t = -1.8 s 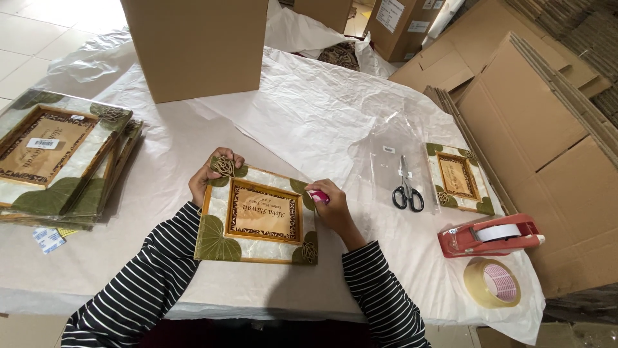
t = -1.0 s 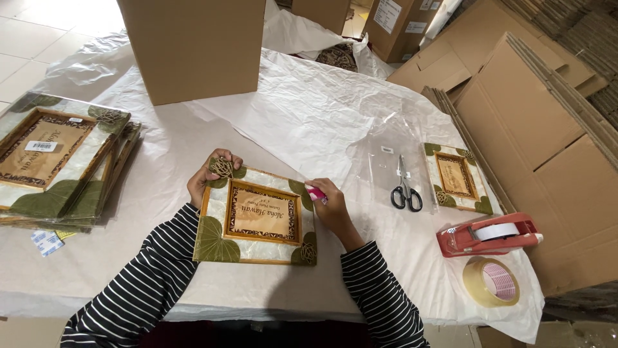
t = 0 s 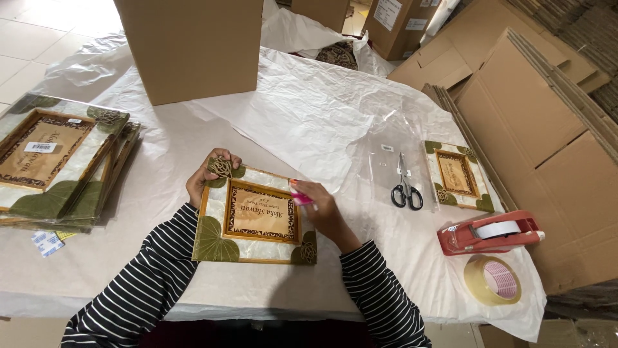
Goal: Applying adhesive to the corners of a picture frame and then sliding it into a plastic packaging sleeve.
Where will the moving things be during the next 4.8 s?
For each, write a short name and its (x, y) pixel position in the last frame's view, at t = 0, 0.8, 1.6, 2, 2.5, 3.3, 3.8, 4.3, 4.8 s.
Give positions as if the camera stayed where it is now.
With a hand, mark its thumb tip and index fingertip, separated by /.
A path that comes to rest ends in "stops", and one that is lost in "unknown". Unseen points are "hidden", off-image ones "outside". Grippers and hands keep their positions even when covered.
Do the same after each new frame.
pink multicolored cloth: (302, 197) (291, 189) (293, 190) (295, 194) (298, 200) stops
right hand: (299, 199)/(292, 187) (286, 210)/(286, 181) (291, 206)/(289, 184) (292, 203)/(289, 187) (293, 201)/(294, 196) (305, 197)/(301, 198) stops

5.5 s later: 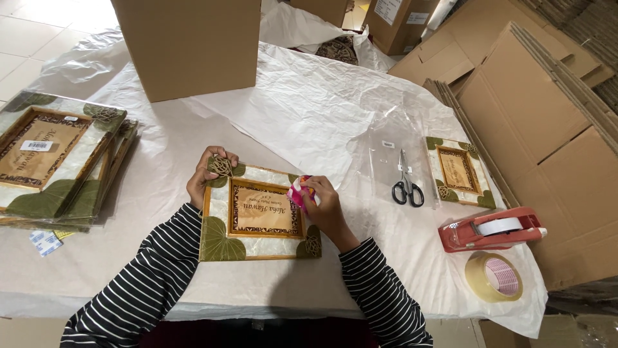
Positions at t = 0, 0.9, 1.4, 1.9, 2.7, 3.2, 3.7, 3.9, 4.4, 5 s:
pink multicolored cloth: (301, 192) (303, 185) (303, 184) (303, 179) (303, 179) (300, 180) (298, 177) (302, 176) (299, 174) (300, 171)
right hand: (302, 191)/(301, 186) (304, 190)/(306, 175) (296, 197)/(301, 177) (296, 193)/(304, 173) (298, 193)/(304, 171) (297, 193)/(298, 172) (293, 197)/(298, 176) stops

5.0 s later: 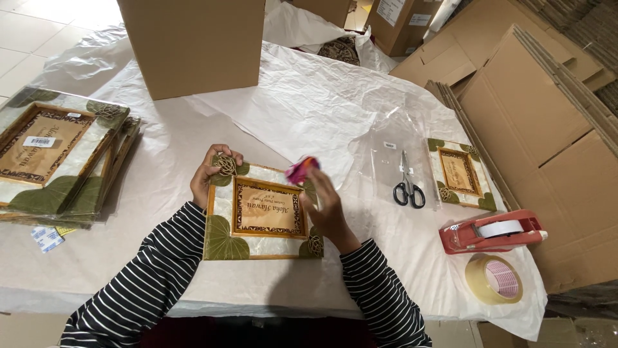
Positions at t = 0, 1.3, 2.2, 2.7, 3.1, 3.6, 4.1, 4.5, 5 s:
pink multicolored cloth: (302, 171) (220, 182) (220, 168) (235, 174) (233, 173) (223, 165) (226, 157) (228, 166) (240, 156)
left hand: (218, 170)/(228, 152) (210, 154)/(231, 145) (206, 165)/(212, 155) (197, 157)/(236, 149) (210, 161)/(220, 149) (209, 154)/(216, 145) (211, 158)/(233, 154) (211, 155)/(232, 151) (209, 155)/(239, 151)
right hand: (300, 196)/(304, 175) (217, 186)/(211, 181) (215, 169)/(211, 164) (226, 169)/(225, 165) (228, 168)/(223, 160) (220, 168)/(216, 160) (223, 162)/(218, 157) (225, 169)/(222, 163) (237, 160)/(234, 155)

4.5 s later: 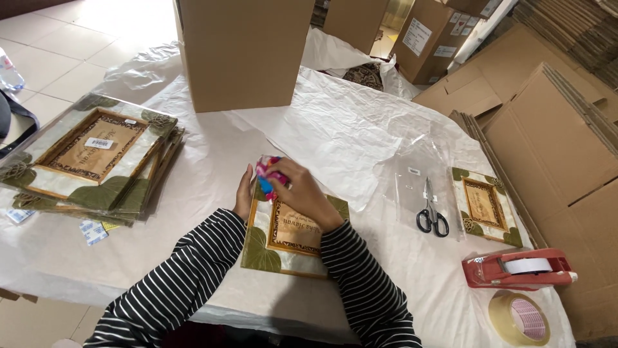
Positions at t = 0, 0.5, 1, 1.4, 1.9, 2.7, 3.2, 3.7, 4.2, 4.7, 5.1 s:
pink multicolored cloth: (270, 177) (283, 169) (279, 172) (268, 177) (278, 171) (267, 174) (266, 171) (261, 177) (269, 174) (265, 179) (265, 178)
left hand: (252, 166)/(269, 163) (249, 166)/(276, 164) (238, 167)/(260, 168) (239, 173)/(248, 165) (241, 169)/(263, 166) (234, 167)/(246, 164) (237, 166)/(258, 166) (239, 165)/(262, 167) (238, 162)/(255, 162) (240, 164)/(260, 166) (246, 168)/(263, 170)
right hand: (268, 180)/(265, 174) (280, 172)/(277, 167) (278, 174)/(276, 166) (267, 181)/(264, 174) (278, 175)/(274, 166) (267, 182)/(265, 174) (266, 181)/(263, 174) (260, 188)/(258, 184) (270, 187)/(267, 181) (266, 189)/(264, 182) (264, 190)/(262, 182)

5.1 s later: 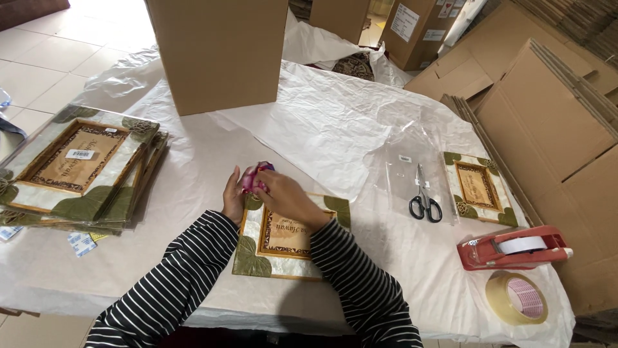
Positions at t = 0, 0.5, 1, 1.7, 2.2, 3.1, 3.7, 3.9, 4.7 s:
pink multicolored cloth: (256, 178) (263, 177) (274, 170) (268, 176) (253, 162) (233, 147) stops
black-handled scissors: (423, 197) (423, 197) (423, 197) (423, 197) (421, 194) (419, 191) (465, 201) stops
left hand: (237, 169)/(255, 169) (243, 168)/(257, 168) (260, 169)/(265, 164) (259, 175)/(261, 172) (246, 164)/(244, 157) (281, 193)/(278, 182) stops
right hand: (256, 190)/(253, 181) (262, 187)/(260, 178) (268, 185)/(265, 177) (294, 178)/(291, 159) (401, 168)/(416, 161) (419, 183)/(424, 178) (468, 191)/(475, 187) (466, 192)/(475, 188) (461, 195)/(463, 190)

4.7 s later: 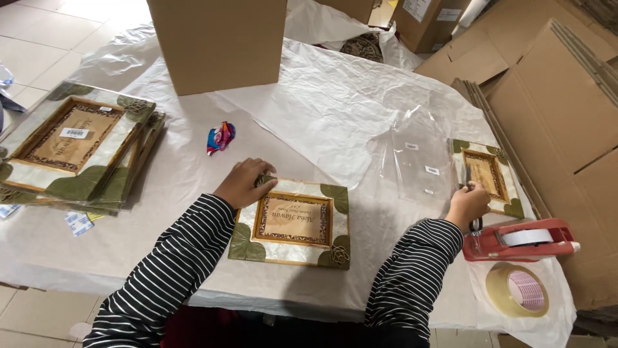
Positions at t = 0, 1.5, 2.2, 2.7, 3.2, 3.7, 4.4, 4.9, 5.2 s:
clear plastic sleeve with barcode label: (420, 159) (420, 159) (420, 159) (420, 159) (420, 159) (423, 156) (427, 125) (287, 162) (285, 162)
left hand: (275, 184)/(274, 172) (278, 190)/(274, 170) (276, 195)/(274, 182) (276, 193)/(273, 181) (279, 194)/(276, 181) (279, 193)/(276, 180) (278, 191)/(276, 180) (265, 166)/(258, 146) (262, 172)/(250, 145)
right hand: (467, 189)/(469, 184) (459, 184)/(465, 184) (389, 181)/(420, 166) (437, 161)/(430, 161) (406, 167)/(407, 162) (395, 160)/(404, 160) (391, 133)/(400, 136) (285, 193)/(282, 188) (359, 158)/(350, 151)

